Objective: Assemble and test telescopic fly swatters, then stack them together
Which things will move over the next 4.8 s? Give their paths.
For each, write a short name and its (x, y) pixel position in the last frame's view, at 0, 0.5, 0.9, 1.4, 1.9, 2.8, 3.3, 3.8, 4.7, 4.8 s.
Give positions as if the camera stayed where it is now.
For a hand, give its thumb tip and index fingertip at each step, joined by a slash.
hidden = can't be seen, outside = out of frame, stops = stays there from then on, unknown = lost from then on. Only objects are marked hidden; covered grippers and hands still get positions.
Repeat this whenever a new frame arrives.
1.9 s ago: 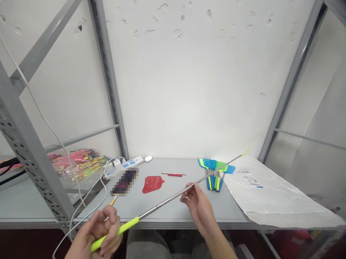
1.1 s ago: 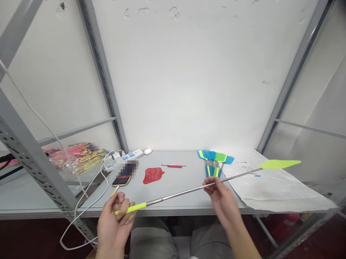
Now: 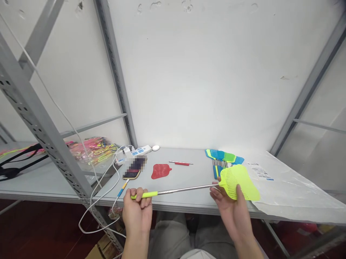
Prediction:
neon green telescopic fly swatter: (195, 188) (193, 187) (195, 186) (220, 171) (226, 150) (224, 154) (216, 156) stops
telescopic metal rod: (181, 162) (181, 162) (181, 162) (181, 162) (181, 162) (181, 162) (181, 162) (179, 164) (208, 163) (210, 167)
red handle grip: (182, 164) (182, 164) (182, 164) (182, 164) (182, 164) (182, 164) (182, 164) (180, 166) (211, 165) (213, 169)
left hand: (136, 187)/(133, 196) (141, 188)/(138, 199) (160, 182)/(161, 191) (207, 178)/(204, 184) (222, 153)/(222, 160) (225, 161)/(222, 166) (175, 164)/(175, 169) (177, 172)/(179, 169) (203, 159)/(207, 156) (203, 167)/(208, 162)
right hand: (237, 184)/(224, 177) (235, 184)/(237, 175) (219, 189)/(219, 181) (237, 170)/(239, 170) (231, 174)/(229, 173) (228, 171)/(226, 172) (208, 173)/(206, 174) (177, 163)/(179, 165) (200, 158)/(203, 160) (202, 164)/(205, 165)

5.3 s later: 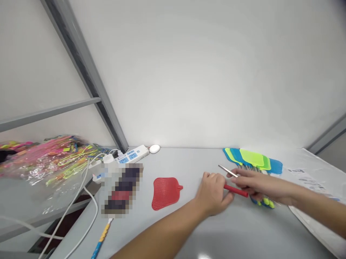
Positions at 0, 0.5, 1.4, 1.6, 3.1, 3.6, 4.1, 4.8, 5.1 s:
red mesh swatter head: (166, 192) (166, 192) (166, 192) (166, 192) (166, 192) (166, 192) (166, 192) (193, 198) (194, 188)
telescopic metal rod: (242, 179) (247, 155) (241, 158) (241, 161) (243, 183) (248, 185) (243, 196) (234, 209) (232, 208)
red handle grip: (232, 189) (210, 173) (213, 179) (215, 179) hidden (227, 187) (255, 229) (264, 225) (260, 228)
left hand: (231, 193)/(225, 189) (212, 174)/(214, 175) (221, 176)/(216, 183) (222, 179)/(218, 185) (225, 187)/(223, 187) (242, 194)/(232, 185) (202, 166)/(198, 172) (205, 172)/(197, 181) (211, 170)/(199, 173)
right hand: (231, 177)/(231, 181) (240, 159)/(232, 161) (234, 163)/(230, 164) (235, 168)/(228, 171) (256, 181)/(251, 190) unknown

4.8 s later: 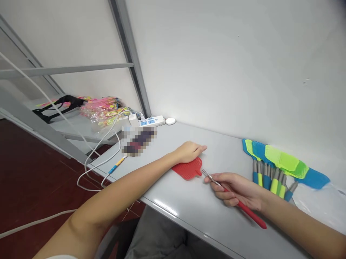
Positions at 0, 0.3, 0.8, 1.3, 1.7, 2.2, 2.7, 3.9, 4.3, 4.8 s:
red mesh swatter head: (188, 167) (191, 160) (188, 161) (189, 162) (189, 162) (193, 157) (195, 150) (214, 163) (201, 142) (202, 145)
telescopic metal rod: (223, 189) (220, 186) (218, 183) (218, 186) (218, 186) (218, 185) (218, 181) (219, 183) (220, 180) (219, 179)
red handle grip: (250, 214) (242, 213) (238, 203) (242, 205) (241, 206) (238, 205) (239, 205) (238, 205) stops
left hand: (206, 149)/(196, 155) (214, 149)/(200, 149) (208, 152)/(196, 149) (211, 148)/(197, 149) (210, 146)/(197, 148) (206, 139)/(195, 144) (200, 129)/(190, 140) (219, 161)/(220, 158) (203, 139)/(204, 136) (204, 142)/(205, 139)
right hand: (213, 178)/(207, 181) (212, 175)/(206, 179) (212, 175)/(206, 181) (211, 180)/(206, 186) (210, 179)/(206, 186) (211, 177)/(206, 185) (212, 172)/(207, 178) (212, 172)/(207, 178) (214, 169)/(209, 175) (214, 167)/(210, 175)

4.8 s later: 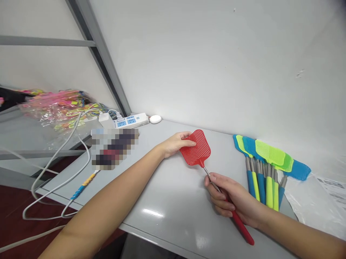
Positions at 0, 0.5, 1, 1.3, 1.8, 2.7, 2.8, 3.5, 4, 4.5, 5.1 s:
red mesh swatter head: (195, 147) (195, 147) (196, 147) (195, 147) (196, 148) (195, 148) (194, 148) (187, 156) (190, 156) (191, 153) (195, 142)
telescopic metal rod: (218, 190) (219, 190) (219, 190) (220, 189) (220, 189) (219, 190) (219, 190) (218, 195) (220, 198) (219, 196) (224, 181)
red handle grip: (241, 224) (241, 225) (242, 225) (242, 225) (242, 225) (243, 226) (243, 226) (247, 228) (247, 233) (244, 228) (248, 211)
left hand: (197, 144)/(197, 140) (198, 145)/(198, 140) (198, 145)/(197, 141) (198, 145)/(198, 140) (198, 145)/(197, 140) (198, 145)/(197, 141) (197, 145)/(197, 141) (191, 159)/(196, 158) (195, 160)/(199, 158) (196, 158)/(200, 156) (198, 135)/(199, 140)
right hand: (211, 175)/(207, 185) (212, 176)/(207, 184) (212, 175)/(208, 183) (212, 175)/(208, 182) (212, 175)/(207, 183) (211, 175)/(207, 184) (211, 176)/(207, 184) (209, 181)/(205, 191) (210, 182)/(205, 193) (210, 179)/(205, 191) (215, 169)/(208, 177)

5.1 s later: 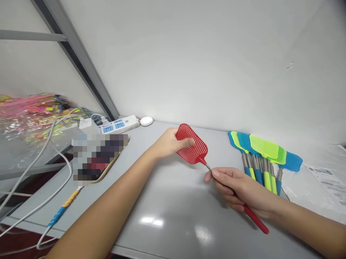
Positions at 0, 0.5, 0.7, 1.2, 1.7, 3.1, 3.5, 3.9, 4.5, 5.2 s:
red mesh swatter head: (191, 144) (191, 129) (186, 124) (188, 122) (189, 124) (194, 126) (160, 109) (175, 107) (136, 78) (142, 11)
telescopic metal rod: (224, 184) (224, 170) (217, 165) (218, 162) (218, 162) (211, 168) (196, 157) (201, 153) (187, 149) (198, 130)
red handle grip: (252, 216) (246, 199) (237, 192) (240, 185) (240, 186) (225, 202) (229, 203) (229, 208) (230, 211) (238, 211)
left hand: (194, 137)/(195, 141) (195, 128)/(206, 134) (191, 125)/(200, 130) (195, 126)/(205, 135) (198, 130)/(207, 137) (204, 139)/(209, 150) (173, 118)/(176, 126) (201, 143)/(209, 158) (174, 120)/(183, 136) (182, 80)/(194, 102)
right hand: (214, 172)/(208, 180) (218, 165)/(215, 166) (217, 166)/(214, 175) (222, 162)/(216, 174) (223, 162)/(218, 172) (215, 169)/(210, 192) (209, 178)/(213, 200) (212, 177)/(214, 199) (212, 184)/(221, 205) (221, 177)/(224, 200)

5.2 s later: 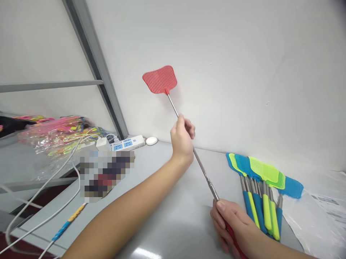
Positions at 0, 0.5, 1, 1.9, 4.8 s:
red mesh swatter head: (160, 80) (144, 74) outside hidden (104, 67)
telescopic metal rod: (195, 153) (183, 151) (170, 117) (136, 115) (211, 164)
red handle grip: (232, 235) (225, 234) (227, 241) (232, 253) outside
left hand: (183, 116)/(191, 131) (194, 164)/(203, 181) (160, 87)/(169, 106) (101, 65)/(114, 80) (114, 77)/(135, 90)
right hand: (217, 197)/(220, 223) (212, 205)/(220, 234) (211, 215)/(217, 241) (209, 228)/(228, 258) outside

